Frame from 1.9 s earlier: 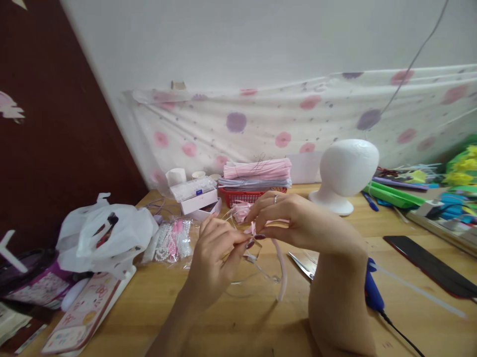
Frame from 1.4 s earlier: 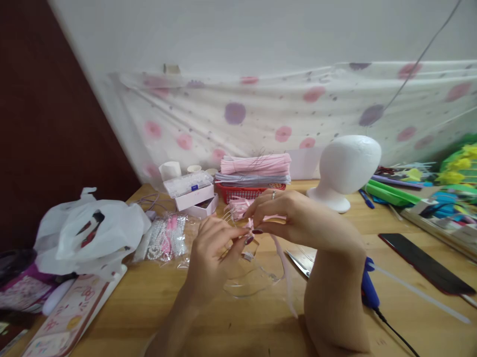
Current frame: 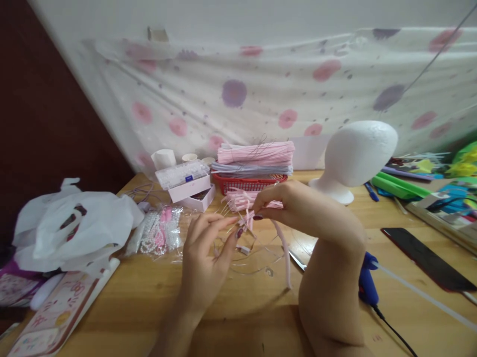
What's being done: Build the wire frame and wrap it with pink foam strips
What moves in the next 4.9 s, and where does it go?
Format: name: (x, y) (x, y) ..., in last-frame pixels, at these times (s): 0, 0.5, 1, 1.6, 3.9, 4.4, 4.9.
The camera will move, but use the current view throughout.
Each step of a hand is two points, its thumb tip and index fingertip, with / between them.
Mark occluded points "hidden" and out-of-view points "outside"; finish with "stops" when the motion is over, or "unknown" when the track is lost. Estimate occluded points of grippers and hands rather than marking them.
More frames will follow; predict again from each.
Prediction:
silver wire frame: (252, 256) (254, 255) (254, 249) (253, 247) (249, 305) (256, 342) outside
pink foam strip: (281, 236) (279, 237) (281, 240) (281, 229) (287, 264) (276, 277) (263, 291)
left hand: (234, 230)/(238, 221) (244, 229)/(252, 222) (244, 235)/(253, 234) (238, 238)/(251, 230) (223, 302)/(232, 296) (236, 327)/(244, 313) (254, 351)/(255, 343)
right hand: (260, 211)/(253, 219) (255, 217)/(252, 226) (259, 219)/(258, 231) (257, 212)/(256, 221) (297, 285)/(287, 267) unknown

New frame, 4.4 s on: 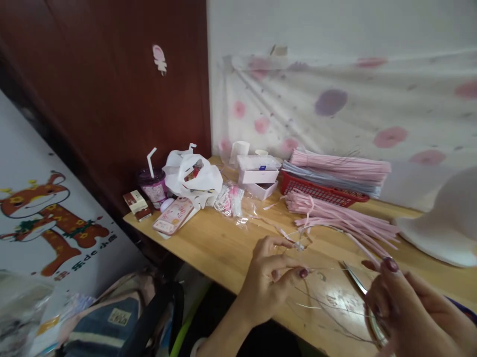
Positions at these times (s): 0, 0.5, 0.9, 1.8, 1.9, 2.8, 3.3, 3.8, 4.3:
silver wire frame: (328, 293) (320, 300) (318, 289) (325, 293) (324, 291) (330, 284) (328, 294) (322, 275) (320, 251)
pink foam strip: (357, 260) (342, 263) (347, 270) (374, 306) (372, 306) (354, 266) (339, 276) (337, 275) (319, 239)
left hand: (312, 273)/(314, 273) (334, 289)/(333, 287) (320, 271)/(326, 279) (320, 286)/(333, 299) (318, 283)/(332, 295) (327, 265)/(336, 260) (316, 263)/(330, 256) (333, 261)/(322, 267) (315, 244)/(321, 253)

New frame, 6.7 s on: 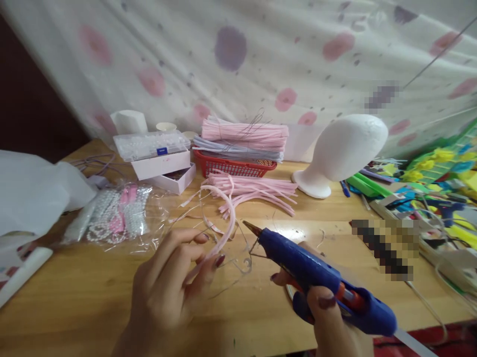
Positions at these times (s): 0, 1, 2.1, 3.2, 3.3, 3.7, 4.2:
silver wire frame: (220, 248) (221, 250) (221, 249) (208, 229) (207, 242) (204, 261) (211, 281)
pink foam strip: (230, 224) (233, 223) (233, 222) (237, 205) (237, 199) (249, 204) (257, 213)
blue hot glue gun: (320, 280) (313, 274) hidden (324, 290) (325, 288) (328, 281) (329, 294)
left hand: (209, 254)/(207, 263) (207, 250)/(209, 266) (211, 249)/(207, 268) (206, 228)/(200, 242) (203, 217)/(190, 235) (208, 219)/(184, 244) (217, 235)/(189, 261)
right hand: (307, 283)/(275, 287) (292, 265)/(285, 285) unknown

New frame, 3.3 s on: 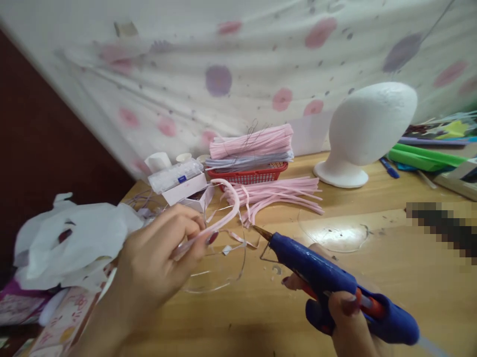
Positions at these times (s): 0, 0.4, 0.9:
silver wire frame: (212, 250) (205, 264) (208, 278)
pink foam strip: (234, 210) (238, 214) (242, 221)
blue hot glue gun: (333, 287) (335, 279) (342, 294)
left hand: (206, 230)/(200, 246) (204, 231)/(190, 252) (208, 242)/(193, 264)

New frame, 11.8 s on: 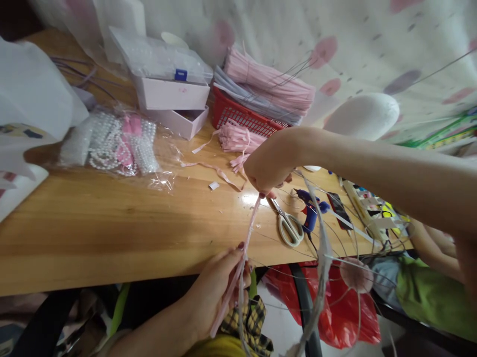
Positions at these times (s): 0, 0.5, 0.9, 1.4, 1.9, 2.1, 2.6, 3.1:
silver wire frame: (313, 263) (287, 269) (222, 228) (178, 230) (150, 252) (124, 248) (125, 247) (137, 244)
pink foam strip: (247, 243) (249, 229) (252, 200) (237, 182) (224, 197) (199, 198) (202, 208) (208, 203)
left hand: (244, 245)/(244, 262) (248, 238)/(249, 245) (249, 232)/(244, 241) (236, 228)/(224, 242) (222, 235)/(216, 268) (187, 231)/(198, 266) (191, 234)/(210, 270) (196, 235)/(196, 282)

